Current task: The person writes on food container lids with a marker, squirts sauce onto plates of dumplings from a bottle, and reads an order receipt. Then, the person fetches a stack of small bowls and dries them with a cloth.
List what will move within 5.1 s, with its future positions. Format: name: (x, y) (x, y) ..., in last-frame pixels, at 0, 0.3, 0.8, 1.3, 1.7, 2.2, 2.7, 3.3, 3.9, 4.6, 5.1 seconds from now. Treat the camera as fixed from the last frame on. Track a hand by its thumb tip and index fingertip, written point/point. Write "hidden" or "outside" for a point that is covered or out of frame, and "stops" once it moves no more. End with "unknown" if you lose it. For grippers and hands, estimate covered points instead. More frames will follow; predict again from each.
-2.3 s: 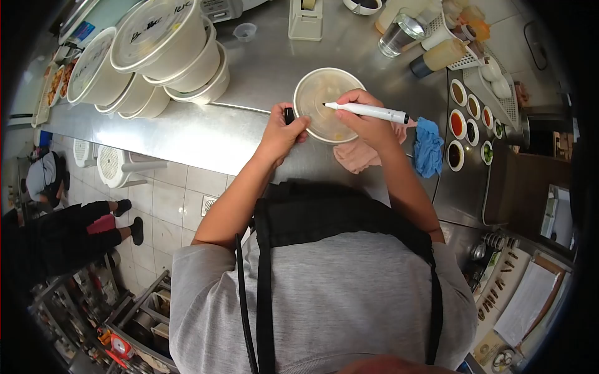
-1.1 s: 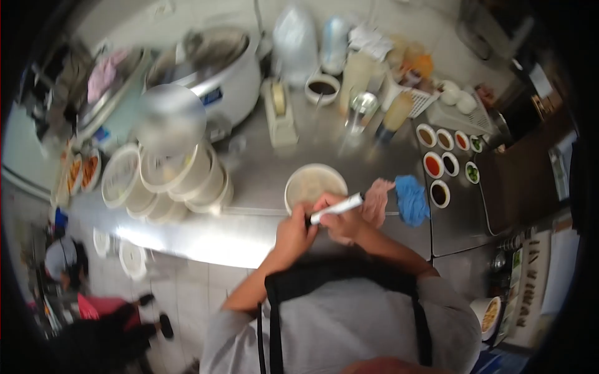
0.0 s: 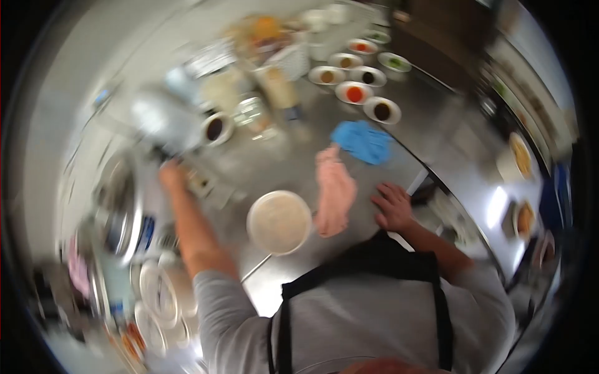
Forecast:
plain white marker with black end: (163, 156) (156, 150) hidden hidden hidden hidden hidden hidden hidden hidden (163, 187)
white marker with printed label: hidden hidden hidden hidden hidden hidden hidden outside outside (366, 137) (344, 184)
black marker cap: hidden hidden hidden hidden hidden hidden hidden hidden hidden (362, 183) (356, 223)
square white plate of fried food: (522, 220) (522, 220) (522, 220) (523, 217) (505, 200) (464, 130) (460, 119) stops
left hand: (176, 163)/(174, 164) (173, 152)/(172, 163) (195, 128)/(164, 131) (384, 123)/(368, 105) (399, 154)/(385, 134) (257, 202)/(240, 189) (176, 124)/(173, 125) (266, 121)/(262, 110) (300, 149)/(284, 132) (373, 181)/(363, 181) (365, 217)/(373, 228)
right hand: (379, 214)/(375, 199) (381, 216)/(379, 199) (423, 196)/(420, 193) (523, 236)/(522, 233) (511, 219)/(509, 208) (472, 149)/(469, 146) (466, 146)/(460, 152) outside outside (353, 167)/(349, 163) (334, 202)/(341, 202)

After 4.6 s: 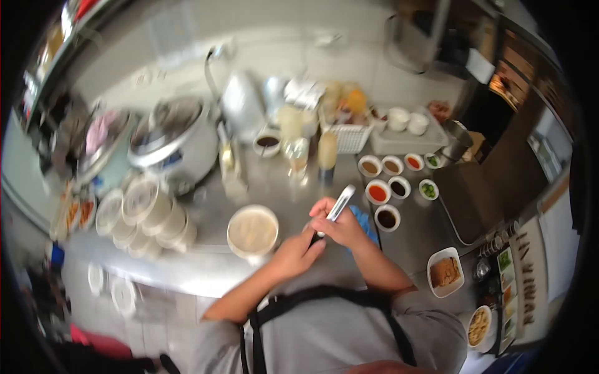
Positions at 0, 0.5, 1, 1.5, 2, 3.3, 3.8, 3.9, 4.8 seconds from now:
white marker with printed label: (336, 209) (299, 226) (260, 212) (251, 223) (249, 221) (254, 215) stops
black marker cap: (315, 238) (291, 259) (219, 248) (226, 247) stops
left hand: (322, 242)/(318, 239) (298, 257)/(299, 272) (228, 241)/(228, 248) (236, 242)/(237, 245) stops
right hand: (314, 220)/(314, 217) (289, 235)/(294, 241) (247, 220)/(251, 219) (242, 234)/(249, 230) (241, 230)/(248, 228) (248, 225)/(254, 223) (249, 223)/(256, 221) (249, 222)/(256, 221) (254, 216)/(260, 216)

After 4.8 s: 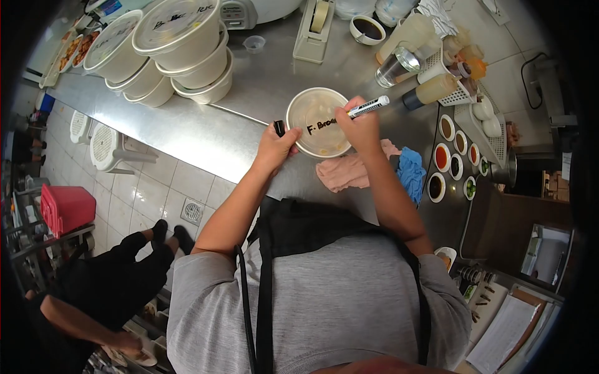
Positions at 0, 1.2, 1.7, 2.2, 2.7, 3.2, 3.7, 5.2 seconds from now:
white marker with printed label: (362, 109) (390, 129) (427, 159) (530, 149) (565, 143) hidden hidden hidden
black marker cap: (280, 128) (296, 127) (364, 152) hidden hidden hidden hidden hidden
white paper tub of beef and broccoli: hidden hidden hidden (433, 302) (433, 302) (433, 302) (433, 302) (347, 130)
left hand: (300, 128)/(293, 131) (307, 127)/(294, 129) (370, 155)/(364, 150) (407, 144)/(404, 119) (355, 138)/(353, 132) (358, 141)/(354, 133) (356, 140)/(355, 133) (351, 135)/(370, 141)
right hand: (340, 108)/(347, 111) (360, 117)/(365, 121) (393, 141)/(394, 150) (518, 134)/(515, 131) (565, 141)/(566, 140) (533, 175)/(528, 168) (426, 320)/(420, 314) (403, 181)/(414, 177)

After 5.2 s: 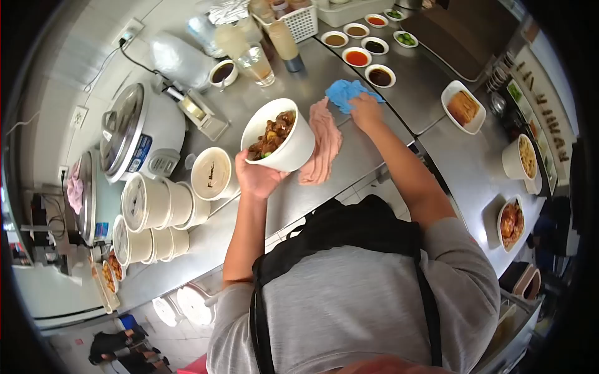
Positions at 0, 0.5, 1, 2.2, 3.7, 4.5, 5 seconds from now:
white paper tub of beef and broccoli: (278, 137) (290, 118) (312, 149) (279, 146) (259, 148) (266, 143) (266, 143)
blue cloth: (349, 94) (327, 99) (317, 106) (297, 104) (301, 111) (306, 97) (306, 97)
left hand: (245, 149)/(271, 132) (272, 134)/(292, 118) (283, 160)/(295, 149) (248, 159)/(266, 150) (246, 163)/(268, 155) (269, 168)/(262, 175) (263, 172)/(250, 174)
right hand: (349, 108)/(352, 96) (320, 113)/(321, 95) (304, 102)/(300, 108) (272, 116)/(269, 110) (290, 123)/(290, 112) (467, 226)/(470, 224) (449, 231)/(450, 229)

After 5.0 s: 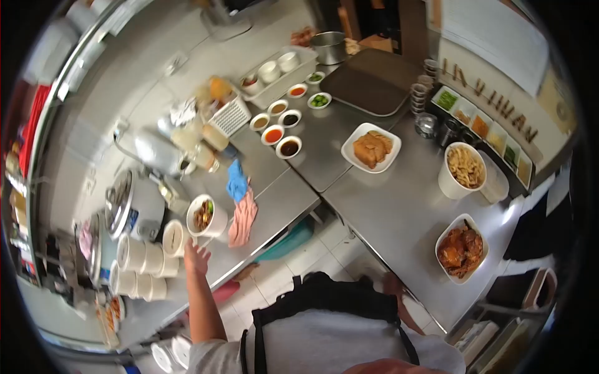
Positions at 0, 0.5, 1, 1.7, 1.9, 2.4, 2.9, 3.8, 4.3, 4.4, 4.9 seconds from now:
white paper tub of beef and broccoli: (206, 216) (206, 216) (202, 215) (199, 212) (197, 214) (197, 214) (197, 214) (217, 206) (215, 207) (215, 207) (205, 206)
clear round plastic lid: hidden (221, 216) (193, 216) (195, 212) (196, 214) (196, 214) (196, 214) (216, 205) (214, 206) (214, 206) (204, 205)
left hand: (189, 236)/(190, 238) (182, 236)/(190, 233) (199, 226)/(185, 226) (187, 213)/(189, 208) (174, 211)/(172, 206) (176, 208)/(181, 209) (179, 203)/(180, 208) (198, 210)/(199, 212) (198, 222)/(196, 223) (196, 226)/(197, 224) (185, 219)/(192, 211)
right hand: (387, 275)/(390, 272) (232, 191)/(233, 193) (202, 197)/(205, 193) (196, 198)/(200, 198) (179, 188)/(186, 191) (157, 199)/(164, 203) (181, 234)/(186, 235) (229, 203)/(236, 208) (234, 188)/(238, 191) (242, 180)/(244, 181) (212, 194)/(213, 190)

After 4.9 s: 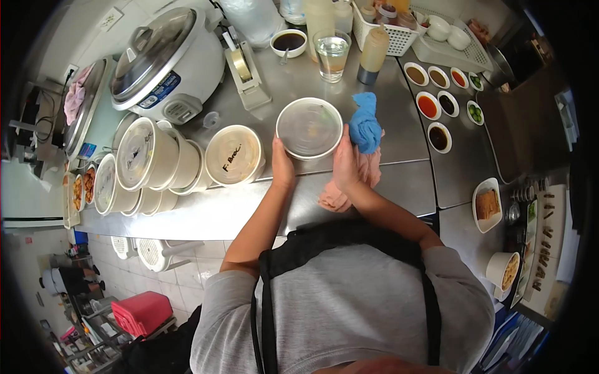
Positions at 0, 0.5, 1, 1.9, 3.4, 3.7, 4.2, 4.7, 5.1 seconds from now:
white marker with printed label: hidden hidden hidden hidden (320, 99) (322, 104) (350, 96) (317, 130) (317, 131)
left hand: (274, 137)/(286, 126) (270, 114)/(273, 131) (242, 40)/(234, 40) (329, 149)/(304, 121) (271, 152)/(271, 137) (289, 166)/(290, 147) (299, 183)/(298, 162) stops
right hand: (349, 133)/(342, 121) (316, 115)/(323, 98) (294, 143)/(292, 109) unknown

